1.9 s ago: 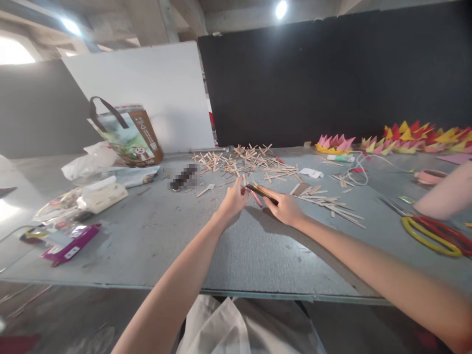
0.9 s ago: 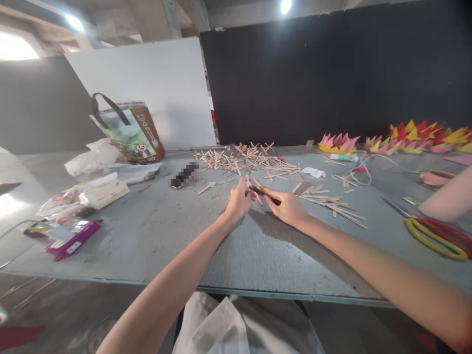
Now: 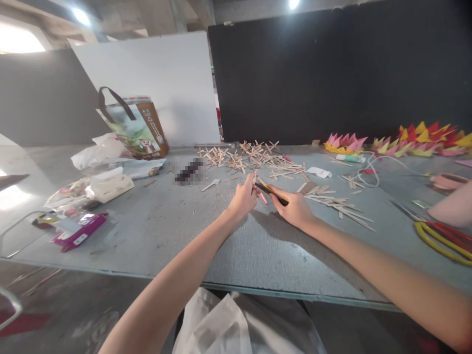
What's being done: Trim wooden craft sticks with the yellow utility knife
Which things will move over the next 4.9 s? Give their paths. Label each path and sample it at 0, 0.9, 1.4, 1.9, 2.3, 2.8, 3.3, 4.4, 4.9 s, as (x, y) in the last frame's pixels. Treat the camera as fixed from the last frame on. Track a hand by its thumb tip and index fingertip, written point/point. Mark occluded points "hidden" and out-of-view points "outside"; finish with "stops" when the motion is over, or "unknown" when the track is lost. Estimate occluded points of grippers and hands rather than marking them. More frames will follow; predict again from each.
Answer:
yellow and black utility knife: (274, 194) (270, 194) (270, 195) (269, 195) (269, 195) (264, 191) (275, 191) (270, 192) (270, 194)
wooden craft stick: (255, 180) (253, 182) (253, 182) (253, 182) (252, 181) (248, 178) (223, 172) (249, 177) (251, 179)
left hand: (254, 191)/(260, 177) (253, 192)/(256, 171) (252, 191)/(257, 173) (251, 191)/(257, 172) (250, 193)/(256, 173) (245, 189)/(253, 172) (231, 179)/(228, 165) (256, 185)/(250, 167) (251, 191)/(254, 169)

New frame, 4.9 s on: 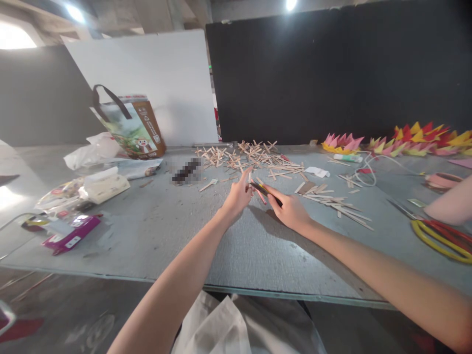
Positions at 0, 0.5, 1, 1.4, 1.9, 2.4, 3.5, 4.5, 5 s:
yellow and black utility knife: (268, 194) (272, 191) (275, 189) (270, 202) (271, 204) (268, 204) (254, 197) (269, 191) (271, 191)
wooden craft stick: (250, 179) (245, 184) (252, 201) (253, 210) (253, 211) (251, 210) (250, 209) (250, 178) (252, 178)
left hand: (249, 190)/(252, 169) (244, 187)/(244, 187) (248, 198)/(251, 199) (249, 205)/(250, 202) (250, 206)/(251, 198) (250, 206)/(251, 197) (243, 191)/(246, 192) (254, 188)/(256, 173) (252, 191)/(259, 174)
right hand: (270, 196)/(262, 185) (272, 194)/(266, 183) (274, 192)/(264, 184) (268, 202)/(261, 199) (269, 204)/(263, 202) (268, 205)/(261, 204) (257, 200)/(261, 208) (268, 193)/(261, 184) (270, 193)/(262, 186)

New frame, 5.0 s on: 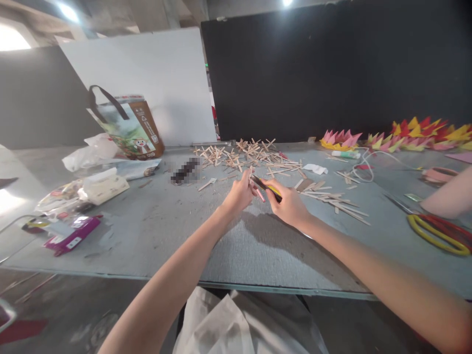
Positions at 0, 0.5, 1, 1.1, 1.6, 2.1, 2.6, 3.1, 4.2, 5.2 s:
yellow and black utility knife: (269, 189) (271, 189) (271, 189) (270, 189) (267, 190) (269, 189) (270, 190) (263, 191) (274, 183) (281, 177)
wooden craft stick: (250, 176) (252, 176) (251, 176) (251, 176) (250, 177) (253, 177) (252, 177) (249, 177) (242, 167) (261, 191)
left hand: (250, 189)/(257, 173) (252, 189)/(259, 172) (252, 188)/(257, 171) (254, 187)/(258, 171) (250, 188)/(255, 171) (250, 190)/(258, 174) (251, 188)/(258, 171) (249, 188)/(252, 168) (253, 175)/(245, 167) (269, 193)/(267, 196)
right hand: (268, 191)/(260, 184) (269, 191)/(261, 185) (268, 193)/(261, 187) (268, 192)/(261, 186) (266, 194)/(258, 185) (266, 194)/(260, 190) (268, 193)/(261, 187) (262, 198)/(256, 189) (268, 188)/(269, 175) (273, 183)/(276, 187)

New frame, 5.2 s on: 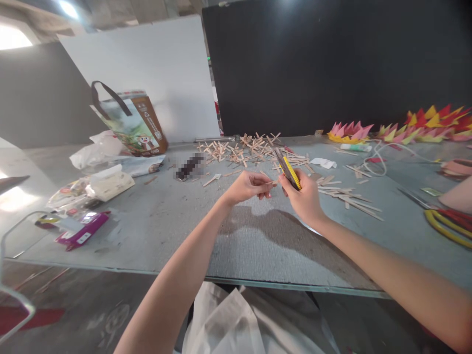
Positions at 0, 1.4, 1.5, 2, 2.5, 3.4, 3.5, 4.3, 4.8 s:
yellow and black utility knife: (289, 171) (276, 180) (276, 180) (276, 181) (277, 183) (270, 182) (268, 180) stops
wooden craft stick: (268, 185) (253, 158) (253, 158) (256, 161) (257, 167) (249, 168) stops
left hand: (277, 187)/(274, 191) (265, 169)/(256, 162) (265, 169)/(256, 162) (261, 176)/(259, 163) (259, 179)/(263, 165) (251, 179)/(254, 164) (249, 179)/(251, 164) stops
right hand: (281, 177)/(284, 181) (272, 184)/(271, 186) (272, 184)/(271, 186) (273, 187)/(269, 170) (274, 187)/(266, 175) (273, 192)/(265, 174) (271, 191)/(264, 175) unknown

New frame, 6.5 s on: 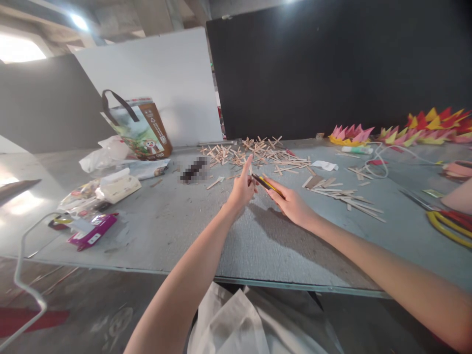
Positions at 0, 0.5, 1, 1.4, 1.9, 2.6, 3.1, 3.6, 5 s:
yellow and black utility knife: (269, 185) (266, 185) (280, 179) (282, 178) (281, 179) (274, 183) (275, 185) stops
wooden craft stick: (251, 171) (249, 176) (245, 173) (252, 184) (266, 182) (248, 173) (249, 173) (250, 171) (253, 177)
left hand: (253, 183)/(252, 158) (248, 185)/(253, 169) (251, 179)/(248, 174) (260, 188)/(261, 189) (277, 184)/(274, 187) (260, 179)/(252, 170) (258, 181)/(254, 171) (259, 184)/(259, 173) (259, 188)/(260, 173)
right hand: (269, 190)/(262, 180) (268, 190)/(274, 201) (279, 181)/(279, 186) (275, 183)/(280, 186) (274, 183)/(279, 192) (273, 187)/(268, 187) (273, 188)/(268, 185) (273, 189)/(271, 195) (273, 190)/(269, 195)

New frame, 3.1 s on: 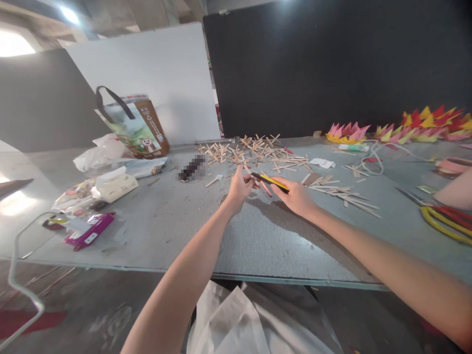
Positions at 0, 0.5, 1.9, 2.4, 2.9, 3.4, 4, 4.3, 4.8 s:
wooden craft stick: (247, 171) (248, 169) (251, 175) (247, 175) (222, 173) (243, 165) (263, 170) stops
left hand: (256, 178)/(252, 169) (257, 182)/(257, 171) (257, 186)/(258, 171) (248, 183)/(255, 168) (235, 177)/(230, 164) (247, 169)/(246, 170) (260, 174)/(260, 175) stops
right hand: (271, 186)/(266, 183) (272, 187)/(269, 192) (272, 188)/(267, 193) (265, 189)/(259, 185) (276, 181)/(270, 174) (278, 179)/(276, 180) (272, 183)/(269, 183) (274, 181)/(271, 183) (275, 180)/(274, 185)

